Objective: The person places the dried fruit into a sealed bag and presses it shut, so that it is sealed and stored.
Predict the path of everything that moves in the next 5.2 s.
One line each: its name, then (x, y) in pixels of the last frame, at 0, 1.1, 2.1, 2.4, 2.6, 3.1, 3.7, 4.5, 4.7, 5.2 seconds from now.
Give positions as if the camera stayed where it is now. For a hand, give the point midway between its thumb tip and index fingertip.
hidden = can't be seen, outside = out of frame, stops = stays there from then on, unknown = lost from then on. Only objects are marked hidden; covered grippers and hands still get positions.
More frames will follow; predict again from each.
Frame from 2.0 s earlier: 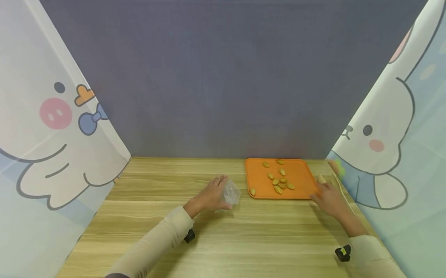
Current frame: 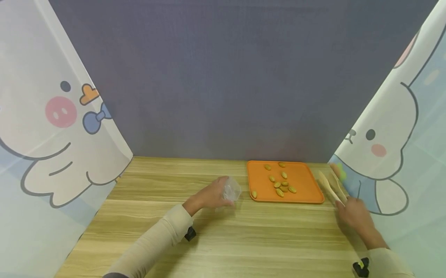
cream slotted tongs: (340, 198) (302, 189) (281, 197) (279, 197) (278, 199) (277, 199) (277, 197) (280, 184) (278, 181) (271, 179)
right hand: (349, 207) (312, 200) (291, 206) (288, 206) (288, 209) (287, 209) (287, 206) (291, 194) (288, 190) (281, 190)

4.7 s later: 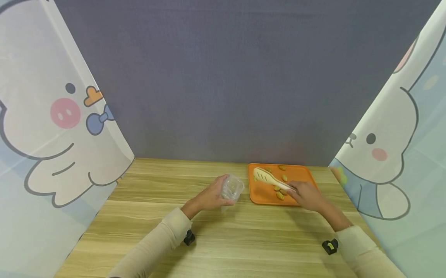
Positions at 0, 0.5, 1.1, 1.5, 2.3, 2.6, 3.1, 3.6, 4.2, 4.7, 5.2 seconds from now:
cream slotted tongs: (278, 183) (271, 181) (261, 184) (260, 184) (281, 180) (286, 176) stops
right hand: (288, 192) (281, 193) (272, 193) (271, 192) (290, 190) (295, 186) stops

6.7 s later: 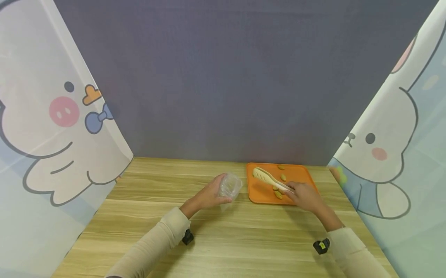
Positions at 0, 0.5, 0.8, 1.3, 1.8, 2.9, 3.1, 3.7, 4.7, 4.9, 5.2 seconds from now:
cream slotted tongs: (277, 184) (269, 184) (264, 184) (259, 186) (264, 183) (289, 177) (291, 175) (295, 175) stops
right hand: (287, 192) (279, 193) (274, 194) (269, 195) (274, 192) (297, 185) (299, 184) (303, 184) stops

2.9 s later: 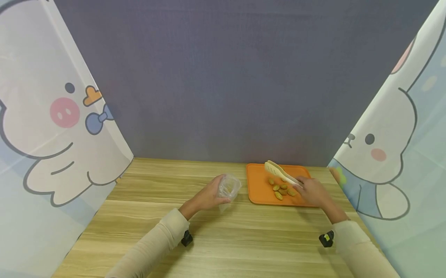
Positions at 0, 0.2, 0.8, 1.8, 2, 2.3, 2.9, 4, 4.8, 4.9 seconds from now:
cream slotted tongs: (289, 178) (291, 176) (295, 175) (298, 176) (297, 175) (296, 177) (297, 178) (290, 178) (279, 183) (277, 183)
right hand: (297, 186) (299, 184) (303, 185) (308, 185) (308, 186) (306, 187) (306, 187) (300, 189) (289, 191) (287, 191)

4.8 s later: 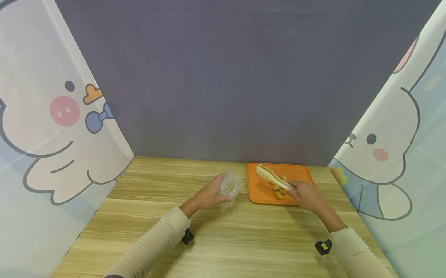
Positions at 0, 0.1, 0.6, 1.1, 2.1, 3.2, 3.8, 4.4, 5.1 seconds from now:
cream slotted tongs: (279, 182) (277, 183) (270, 184) (262, 185) (266, 184) (292, 179) (300, 183) (300, 185) (300, 187)
right hand: (289, 191) (288, 191) (281, 196) (273, 196) (275, 193) (300, 189) (309, 193) stops

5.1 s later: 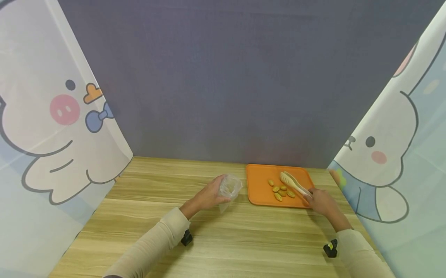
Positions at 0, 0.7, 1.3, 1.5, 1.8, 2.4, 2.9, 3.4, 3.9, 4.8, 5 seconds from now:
cream slotted tongs: (300, 188) (297, 186) (289, 185) (284, 184) (278, 184) (268, 186) (261, 186) (259, 186) (271, 183) (287, 186) (288, 187)
right hand: (310, 198) (307, 197) (297, 196) (293, 196) (288, 196) (277, 197) (271, 197) (269, 196) (280, 194) (294, 197) (295, 198)

